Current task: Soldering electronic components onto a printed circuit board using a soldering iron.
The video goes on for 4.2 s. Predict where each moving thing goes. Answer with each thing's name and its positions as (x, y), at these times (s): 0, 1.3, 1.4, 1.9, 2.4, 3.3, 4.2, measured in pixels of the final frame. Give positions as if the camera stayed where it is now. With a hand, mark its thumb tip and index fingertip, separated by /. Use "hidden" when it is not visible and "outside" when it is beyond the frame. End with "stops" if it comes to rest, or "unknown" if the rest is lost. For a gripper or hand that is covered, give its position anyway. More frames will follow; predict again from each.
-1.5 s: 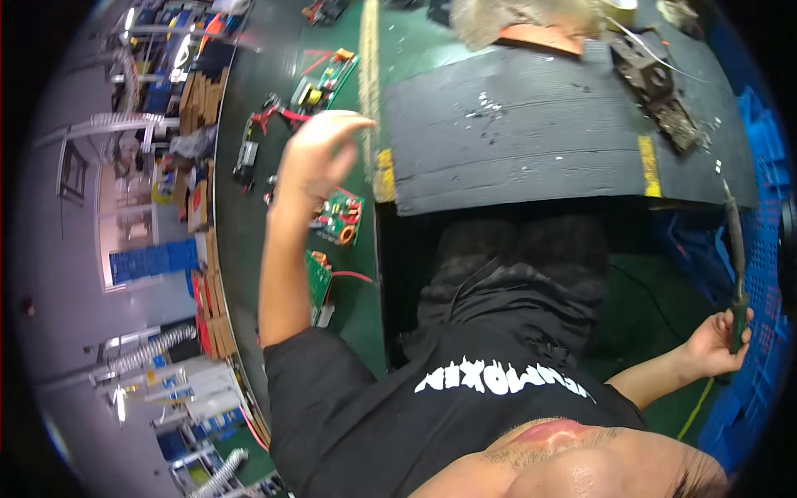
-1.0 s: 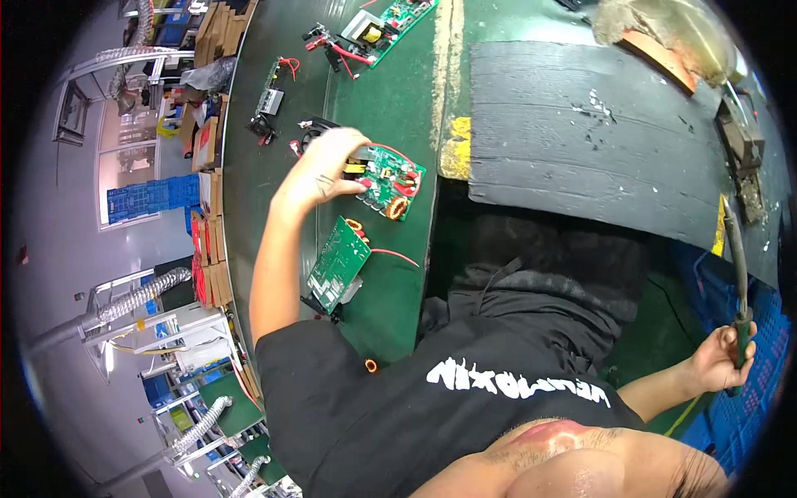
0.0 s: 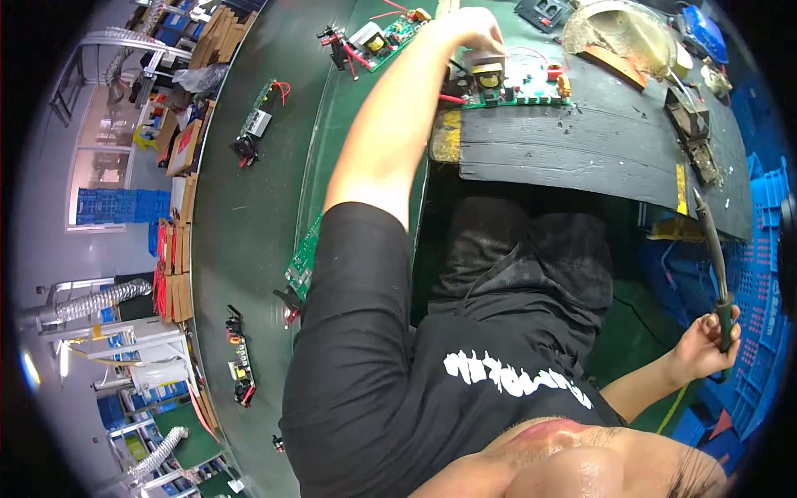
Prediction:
soldering iron with green handle: (719, 274) (665, 171) (666, 178) (672, 202) (673, 200) (689, 198) (689, 228)
green circuit board with fan and red wires: (504, 82) (493, 81) (493, 81) (493, 81) (507, 80) (490, 95) (490, 95)
green circuit board with fan and red wires: (257, 123) (252, 139) (249, 145) (358, 134) (414, 98) stops
black vented socket panel: (543, 12) hidden hidden hidden hidden hidden (565, 63)
left hand: (505, 53)/(497, 46) (238, 136)/(236, 131) (230, 141)/(232, 135) (348, 119)/(353, 109) (504, 97)/(513, 44) (551, 28)/(524, 7) (548, 35)/(543, 45)
right hand: (735, 342)/(733, 335) (724, 224)/(715, 225) (725, 229)/(716, 227) (723, 257)/(714, 251) (724, 250)/(713, 250) (741, 236)/(728, 236) (732, 288)/(722, 285)

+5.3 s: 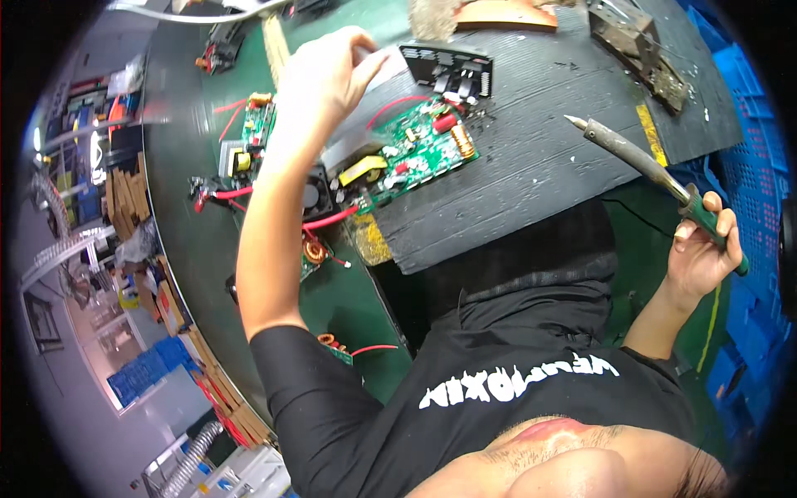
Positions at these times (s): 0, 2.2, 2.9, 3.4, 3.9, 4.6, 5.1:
soldering iron with green handle: (660, 178) (714, 140) (727, 150) (724, 152) (703, 181) (715, 176) (689, 167)
silver solder wire: hidden outside (443, 197) (492, 188) (502, 197) (513, 197) (518, 189)
left hand: (387, 53)/(375, 54) (298, 38)/(320, 4) (386, 266)/(398, 237) (452, 249)/(462, 227) (462, 248)/(471, 231) (474, 231)/(482, 209) (481, 225)/(485, 200)
right hand: (735, 233)/(719, 234) (762, 179)/(752, 180) (775, 190)/(763, 191) (766, 208)/(751, 191) (716, 239)/(713, 230) (757, 245)/(751, 240) (757, 220)/(740, 225)

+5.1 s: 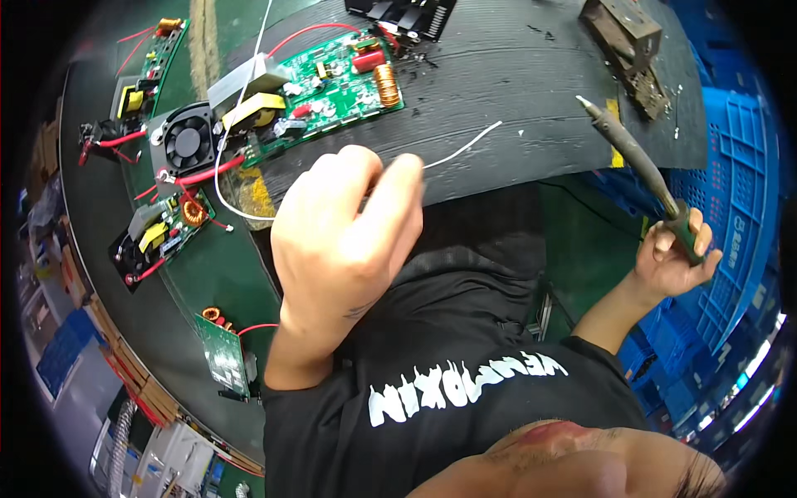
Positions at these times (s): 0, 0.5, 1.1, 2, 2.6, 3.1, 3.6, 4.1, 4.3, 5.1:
soldering iron with green handle: (651, 177) (592, 127) (554, 98) (550, 97) (547, 95) (549, 98) (563, 92) (559, 91) (555, 91) (552, 89)
silver solder wire: (451, 156) (401, 104) (386, 87) (387, 80) (387, 79) (371, 86) (385, 75) (390, 66) stops
left hand: (392, 196)/(403, 164) (370, 144)/(368, 123) (359, 128)/(361, 107) (361, 120)/(361, 99) (362, 117)/(362, 97) (349, 135)/(345, 115) (352, 121)/(352, 103) (361, 108)/(363, 88) stops
right hand: (715, 252)/(697, 251) (687, 200)/(666, 204) (664, 157)/(641, 160) (656, 150)/(634, 160) (654, 147)/(632, 157) (658, 150)/(635, 158) (669, 158)/(647, 162) (667, 155)/(647, 159) (664, 151)/(642, 158) (663, 150)/(640, 156)

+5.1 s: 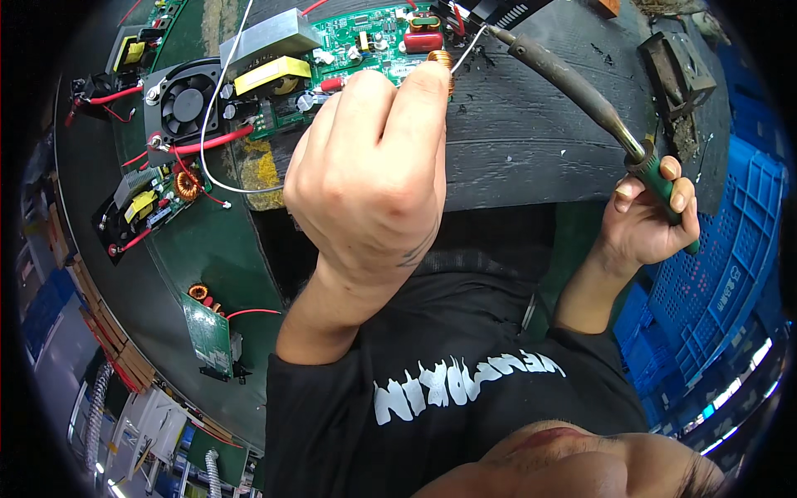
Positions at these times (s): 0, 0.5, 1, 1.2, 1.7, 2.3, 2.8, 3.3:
soldering iron with green handle: (608, 118) (618, 122) (628, 132) (634, 139) (634, 141) (623, 131) (609, 131) (593, 132)
silver solder wire: (464, 55) (426, 104) hidden hidden hidden hidden hidden hidden
left hand: (415, 98)/(423, 78) (382, 149)/(383, 130) (192, 123)/(182, 78) outside (418, 19)/outside (461, 52)/(473, 34) (517, 43)/(517, 33) (477, 37)/(475, 27)
right hand: (696, 208)/(676, 210) (696, 209)/(680, 214) (694, 217)/(681, 218) (696, 225)/(683, 225) (695, 224)/(682, 227) (693, 213)/(680, 216) (688, 209)/(671, 213) (681, 203)/(662, 205)

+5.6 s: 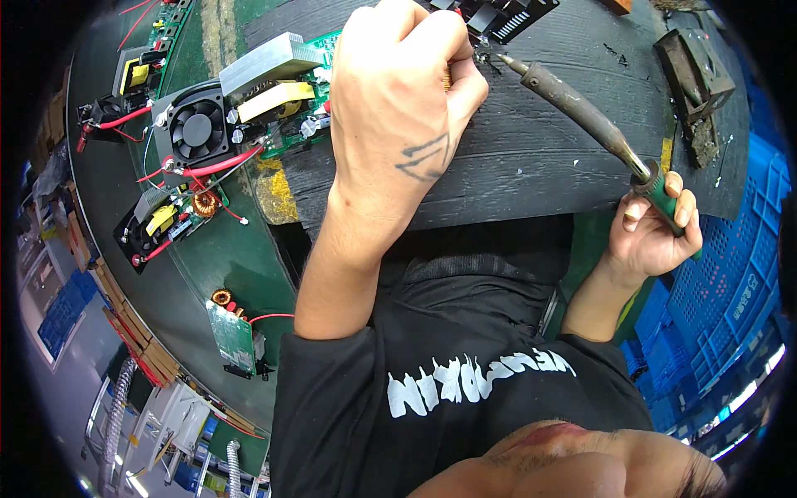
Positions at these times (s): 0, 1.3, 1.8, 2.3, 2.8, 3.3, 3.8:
soldering iron with green handle: (616, 143) (626, 139) (625, 140) (626, 139) (625, 133) (636, 130) (629, 130)
right hand: (698, 219)/(679, 225) (698, 213)/(680, 219) (698, 213)/(681, 220) (698, 213)/(680, 218) (701, 214)/(685, 217) (720, 234)/(700, 238) (716, 229)/(695, 233)

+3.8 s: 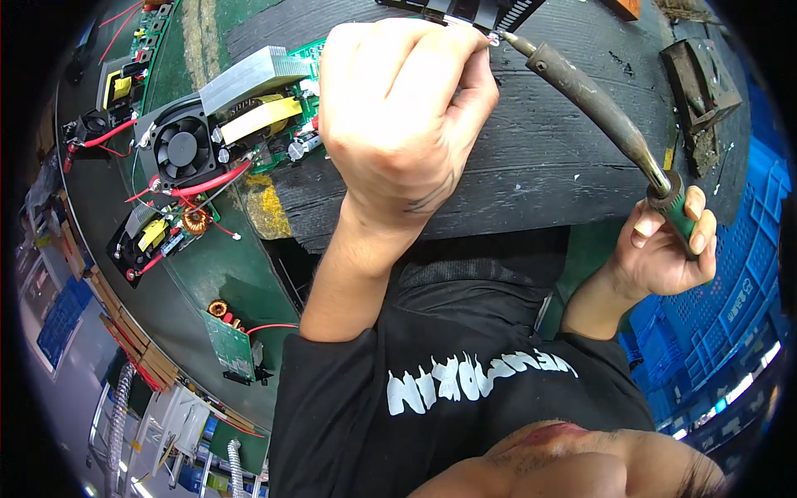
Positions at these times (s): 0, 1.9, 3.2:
right hand: (715, 249)/(693, 253) (709, 258)/(686, 263) (711, 271)/(686, 268)

